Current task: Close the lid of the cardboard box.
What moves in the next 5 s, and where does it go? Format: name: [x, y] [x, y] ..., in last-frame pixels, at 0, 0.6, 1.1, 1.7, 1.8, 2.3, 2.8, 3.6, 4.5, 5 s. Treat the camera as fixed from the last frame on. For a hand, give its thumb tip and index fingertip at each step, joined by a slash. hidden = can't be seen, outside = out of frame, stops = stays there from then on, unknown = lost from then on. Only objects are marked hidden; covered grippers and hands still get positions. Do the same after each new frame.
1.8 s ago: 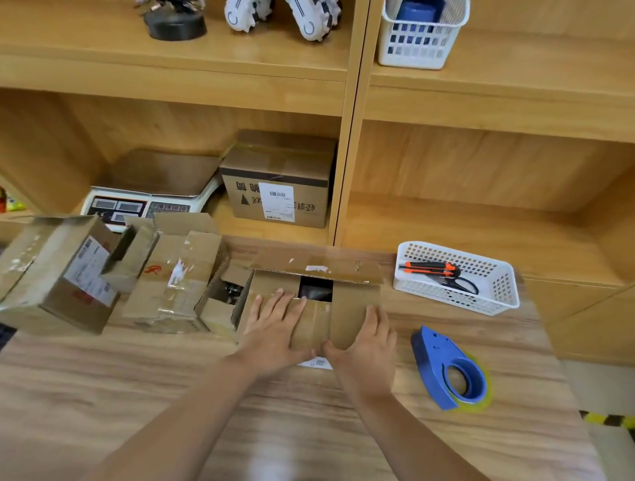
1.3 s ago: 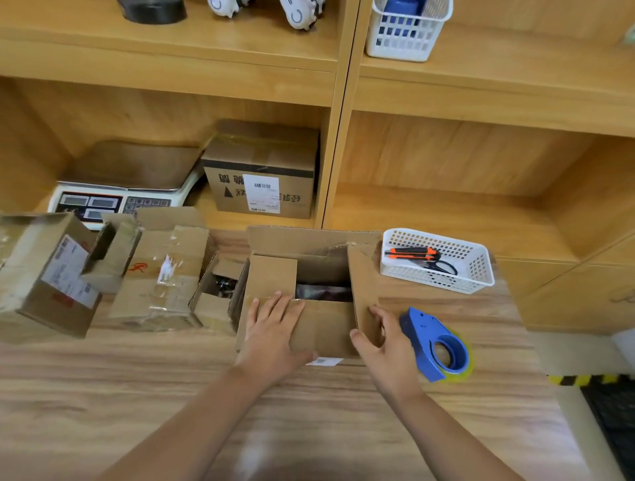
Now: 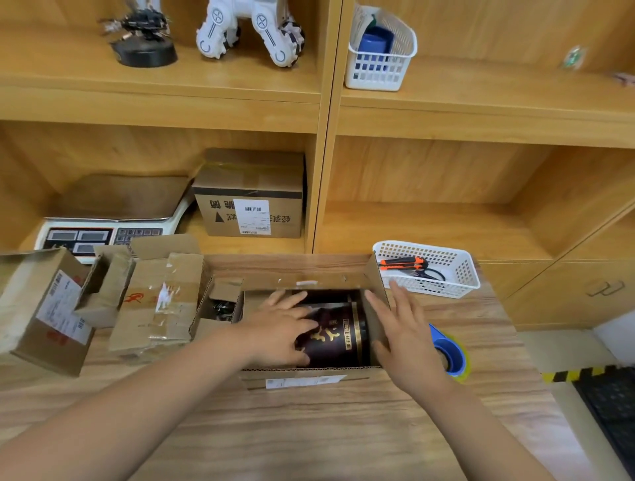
brown cardboard box with white label: [310, 332] [314, 325] [313, 317] [296, 320] [297, 321] [297, 320] [301, 321] [298, 327] [323, 393] [331, 399]
left hand: [311, 355]/[318, 316] [300, 331]/[299, 303] [263, 318]/[263, 269] [273, 303]/[270, 243] [273, 303]/[271, 243] [284, 283]/[263, 252] [301, 312]/[299, 263] [278, 295]/[276, 272] [302, 392]/[282, 369] [325, 337]/[306, 335]
right hand: [378, 342]/[367, 289] [348, 314]/[336, 265] [348, 295]/[341, 252] [329, 347]/[336, 287] [320, 344]/[334, 303] [333, 360]/[332, 314] [331, 360]/[344, 295] [329, 338]/[359, 289] [365, 400]/[410, 349] [377, 377]/[405, 339]

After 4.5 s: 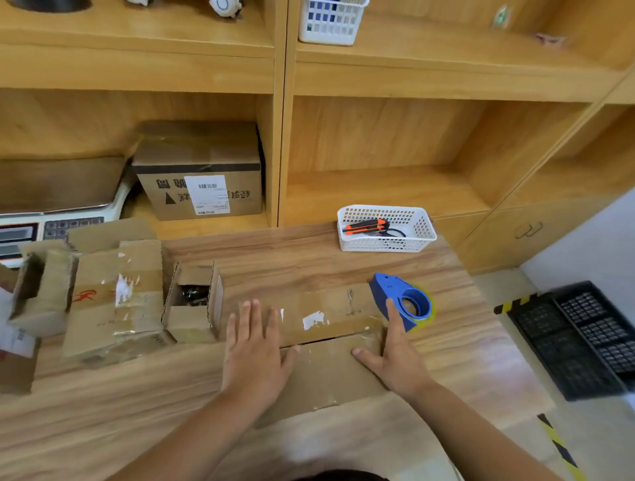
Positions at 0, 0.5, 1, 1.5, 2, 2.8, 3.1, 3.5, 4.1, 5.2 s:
brown cardboard box with white label: [313, 352] [323, 355] [321, 332] [322, 325] [321, 325] [319, 325] [319, 327] [320, 331] [321, 338] [328, 347]
left hand: [293, 355]/[268, 339] [310, 298]/[289, 300] [308, 250]/[312, 229] [335, 251]/[307, 241] [331, 251]/[334, 245] [328, 255]/[335, 247] [323, 253]/[329, 250] [338, 255]/[333, 253] [340, 263]/[335, 258] [355, 266]/[343, 272]
right hand: [353, 350]/[387, 299] [362, 328]/[382, 291] [358, 274]/[355, 258] [351, 261]/[363, 262] [350, 262]/[348, 250] [353, 269]/[348, 258] [353, 270]/[350, 258] [350, 272]/[348, 260] [354, 278]/[348, 266] [364, 278]/[366, 280]

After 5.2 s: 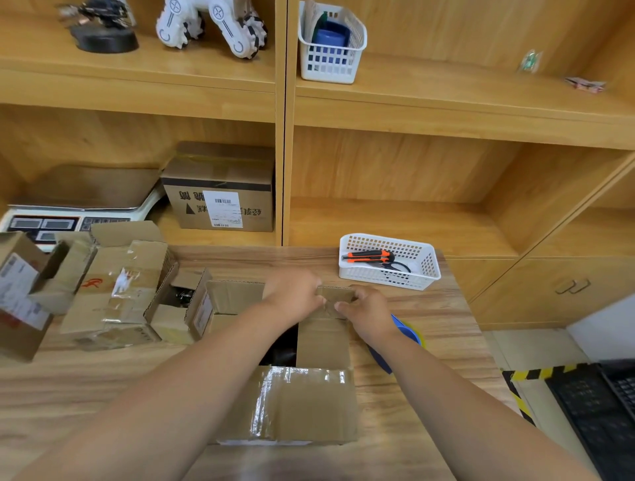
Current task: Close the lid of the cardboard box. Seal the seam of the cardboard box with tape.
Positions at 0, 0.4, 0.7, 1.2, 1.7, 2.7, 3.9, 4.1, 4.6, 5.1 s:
brown cardboard box with white label: [283, 369] [279, 381] [278, 379] [277, 378] [277, 378] [292, 370] stops
blue tape dispenser: [402, 335] [402, 335] [402, 335] [402, 335] [402, 335] [390, 331] [411, 336] [402, 333] [361, 336] [380, 344]
left hand: [326, 291]/[311, 295] [322, 322]/[323, 309] [298, 380]/[295, 356] [298, 374]/[298, 356] [298, 375]/[278, 336] [280, 333]/[255, 308] [405, 362]/[401, 324] [370, 338]/[377, 319] [312, 307]/[319, 308] [284, 292]/[286, 299]
right hand: [337, 305]/[340, 308] [350, 328]/[335, 319] [348, 348]/[334, 341] [328, 349]/[325, 317] [332, 342]/[337, 304] [382, 358]/[394, 342] [430, 360]/[423, 343] [421, 358]/[413, 338] [368, 382]/[378, 322] [392, 375]/[399, 337]

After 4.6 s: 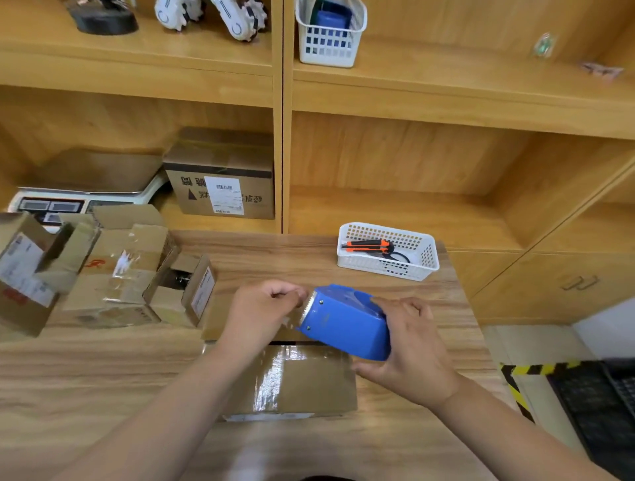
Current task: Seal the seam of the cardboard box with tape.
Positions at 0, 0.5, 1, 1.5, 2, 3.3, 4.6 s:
blue tape dispenser: [347, 321] [364, 328] [357, 311] [404, 307] [418, 338] stops
strip of clear tape: hidden [294, 295] [309, 292] [360, 285] [345, 296] [317, 312] [324, 313]
left hand: [300, 291]/[307, 293] [273, 276]/[275, 282] [294, 270]/[303, 280] [342, 278]/[344, 294] [326, 284]/[339, 287] [301, 301]/[302, 301] [320, 305]/[300, 293]
right hand: [353, 365]/[366, 308] [377, 360]/[386, 324] [366, 345]/[391, 324] [402, 344]/[429, 323] [392, 334]/[403, 325] [327, 303]/[333, 291] [327, 318]/[338, 306]

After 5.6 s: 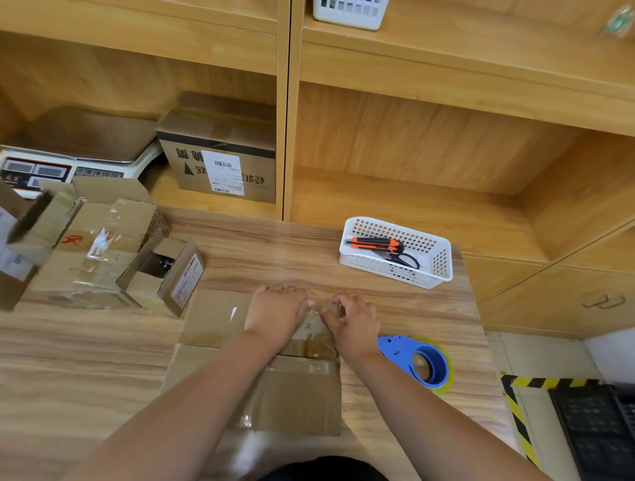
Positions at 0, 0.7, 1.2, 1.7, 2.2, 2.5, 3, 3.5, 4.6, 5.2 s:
blue tape dispenser: [418, 362] [418, 362] [418, 362] [418, 362] [418, 362] [418, 362] [418, 362] [418, 362] [413, 367] [393, 341]
strip of clear tape: [316, 319] [305, 329] [301, 318] [303, 312] [306, 311] [308, 311] [311, 310] [310, 317] [313, 334] hidden
left hand: [310, 303]/[296, 314] [280, 366]/[280, 286] [283, 339]/[272, 324] [269, 332]/[268, 334] [283, 338]/[292, 334] [280, 333]/[291, 329] [269, 347]/[286, 330] [271, 333]/[288, 327] [286, 363]/[268, 343] [344, 347]/[332, 291]
right hand: [323, 306]/[326, 304] [310, 342]/[328, 291] [325, 347]/[314, 321] [331, 319]/[316, 313] [325, 316]/[316, 322] [327, 311]/[319, 316] [328, 314]/[316, 315] [327, 321]/[313, 322] [394, 375]/[413, 373] [382, 369]/[394, 350]

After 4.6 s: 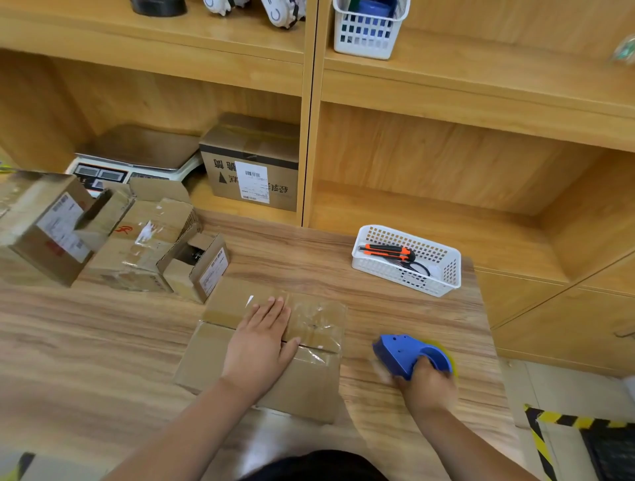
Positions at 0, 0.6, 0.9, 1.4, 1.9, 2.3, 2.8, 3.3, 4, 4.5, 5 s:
blue tape dispenser: [413, 359] [385, 316] [379, 321] [366, 327] [378, 332] [389, 331] [370, 300] [369, 301] [406, 350] [423, 346] [423, 346]
strip of clear tape: hidden hidden hidden hidden [327, 299] [318, 290] [335, 272] [337, 279] [318, 277] stops
left hand: [293, 340]/[279, 325] [341, 316]/[334, 270] [336, 312]/[353, 284] [320, 290]/[327, 296] [315, 276]/[317, 286] [301, 265]/[301, 276] [316, 271]/[317, 283] [322, 272]/[324, 283] [300, 270]/[309, 260] [303, 279]/[311, 267] [295, 279]/[303, 276]
right hand: [395, 369]/[414, 369] [377, 346]/[391, 333] [365, 353]/[384, 341] [370, 352]/[380, 310] [390, 343]/[383, 302] [401, 341]/[391, 305] [383, 310]/[384, 283] [376, 307]/[378, 286] [395, 365]/[407, 347] [331, 281]/[336, 287] [330, 281]/[334, 286]

